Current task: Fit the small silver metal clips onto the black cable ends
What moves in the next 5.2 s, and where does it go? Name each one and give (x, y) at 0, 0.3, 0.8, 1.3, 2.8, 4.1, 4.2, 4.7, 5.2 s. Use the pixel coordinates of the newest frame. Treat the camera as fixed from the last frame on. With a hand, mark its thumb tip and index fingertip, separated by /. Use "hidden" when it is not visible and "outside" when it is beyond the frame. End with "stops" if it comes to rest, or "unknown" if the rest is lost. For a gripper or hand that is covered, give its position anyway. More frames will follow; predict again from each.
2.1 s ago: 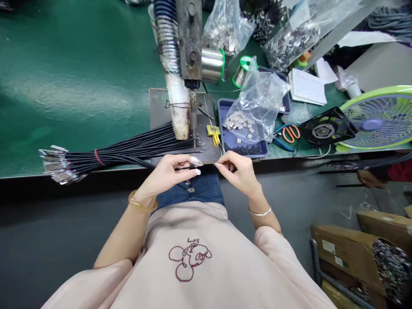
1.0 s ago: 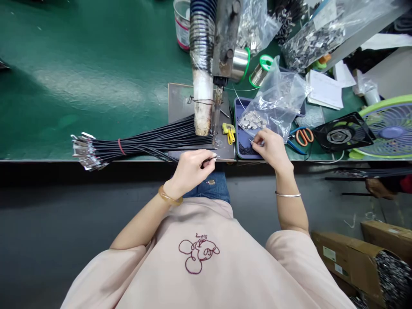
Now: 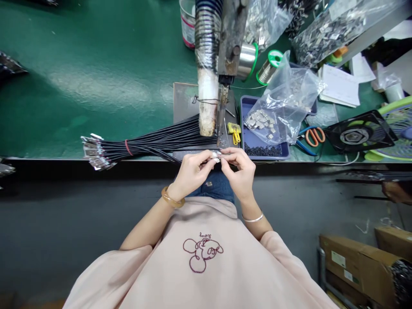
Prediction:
left hand: (217, 160)/(217, 165) (216, 158)/(216, 158) (217, 161)/(215, 164) (215, 151)/(214, 158) (214, 152)/(216, 159) (215, 153)/(216, 160) (214, 152)/(215, 159) (215, 156)/(218, 158) (215, 156)/(213, 158)
right hand: (222, 159)/(221, 162) (232, 157)/(227, 156) (226, 158)/(225, 160) (223, 157)/(222, 161) (222, 154)/(221, 159) (222, 156)/(221, 159) (221, 154)/(220, 159) (222, 158)/(222, 161) (221, 158)/(221, 161)

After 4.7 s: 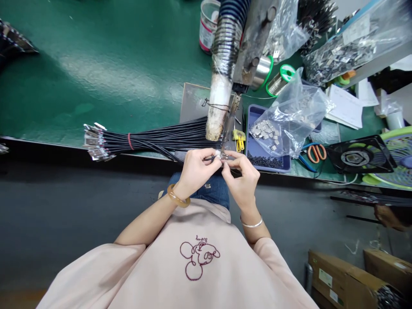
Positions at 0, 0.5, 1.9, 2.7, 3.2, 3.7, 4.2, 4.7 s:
small silver metal clip: (223, 157) (221, 159) (219, 158) (219, 165) (218, 173) (222, 166) stops
left hand: (218, 161)/(221, 164) (218, 162)/(216, 163) (215, 160)/(215, 160) (215, 168)/(217, 172) (214, 173)/(213, 174) (218, 166)/(219, 170) stops
right hand: (225, 164)/(224, 168) (224, 164)/(224, 167) (221, 163)/(220, 167) (223, 169)/(220, 165) (262, 148)/(259, 148) (257, 146)/(257, 150) (228, 159)/(225, 164) (224, 161)/(224, 172)

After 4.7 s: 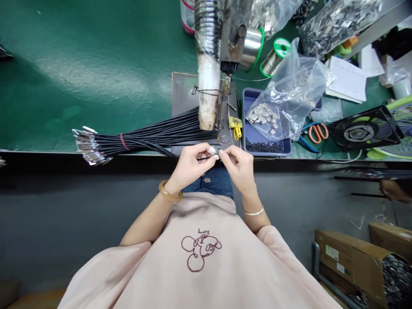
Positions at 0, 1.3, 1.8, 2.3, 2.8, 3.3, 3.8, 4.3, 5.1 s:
black cable: hidden hidden hidden hidden (148, 146) (150, 147) (156, 151) stops
small silver metal clip: (218, 155) (218, 146) (218, 150) hidden hidden hidden hidden hidden hidden
small silver metal clip: hidden hidden hidden hidden hidden hidden hidden (239, 153) (220, 154)
left hand: (218, 158)/(214, 160) (216, 145)/(216, 148) (216, 150)/(215, 153) (211, 170)/(213, 169) (206, 147)/(207, 149) (211, 161)/(213, 161) (217, 162)/(222, 162) (214, 155)/(214, 156) (218, 159)/(218, 159)
right hand: (221, 151)/(223, 162) (223, 145)/(224, 148) (223, 149)/(223, 151) (255, 142)/(257, 135) (273, 135)/(276, 142) (263, 136)/(263, 138) (254, 136)/(254, 138) (241, 152)/(245, 159) (224, 156)/(220, 158)

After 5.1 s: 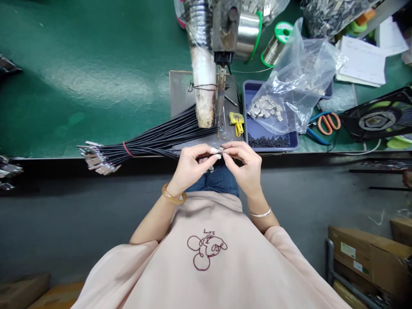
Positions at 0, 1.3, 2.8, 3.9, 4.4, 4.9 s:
small silver metal clip: (221, 152) (222, 151) (218, 143) (218, 142) (218, 145) (217, 148)
left hand: (219, 157)/(219, 157) (220, 156)/(220, 157) (215, 144)/(215, 149) (213, 144)/(216, 147) (214, 148)/(217, 149) (217, 148)/(213, 150)
right hand: (225, 154)/(222, 155) (228, 151)/(229, 154) (222, 151)/(220, 156) (222, 145)/(221, 149) (224, 149)/(222, 153) (221, 149)/(223, 154)

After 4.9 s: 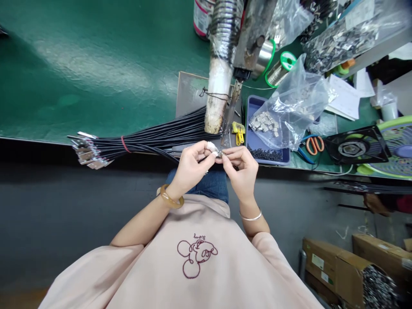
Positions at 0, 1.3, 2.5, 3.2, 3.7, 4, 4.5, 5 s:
right hand: (224, 156)/(224, 160) (229, 156)/(227, 158) (252, 136)/(249, 136) (260, 142)/(257, 145) (253, 148)/(251, 149) (262, 142)/(262, 144) (227, 152)/(223, 159) (226, 150)/(223, 159)

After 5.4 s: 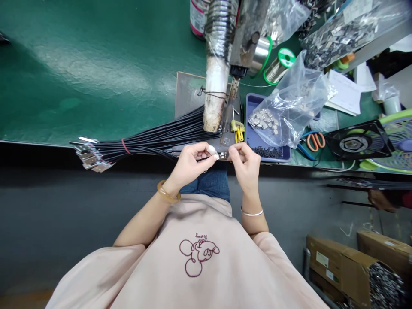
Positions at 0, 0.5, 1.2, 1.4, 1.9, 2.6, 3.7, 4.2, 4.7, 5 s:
small silver metal clip: hidden hidden hidden hidden hidden hidden hidden (232, 149) (223, 154) (222, 154)
left hand: (220, 159)/(215, 160) (222, 158)/(219, 162) (220, 151)/(217, 156) (218, 149)/(217, 154) (219, 151)/(218, 155) (211, 150)/(212, 151) (221, 165)/(221, 172) (220, 156)/(218, 159) (224, 158)/(220, 165) (223, 159)/(219, 166)
right hand: (228, 147)/(227, 154) (229, 154)/(224, 154) (226, 152)/(227, 156) (226, 150)/(228, 154) (225, 150)/(228, 155) (268, 144)/(268, 143) (256, 140)/(258, 142) (236, 153)/(235, 156) (225, 156)/(222, 158) (225, 158)/(222, 158)

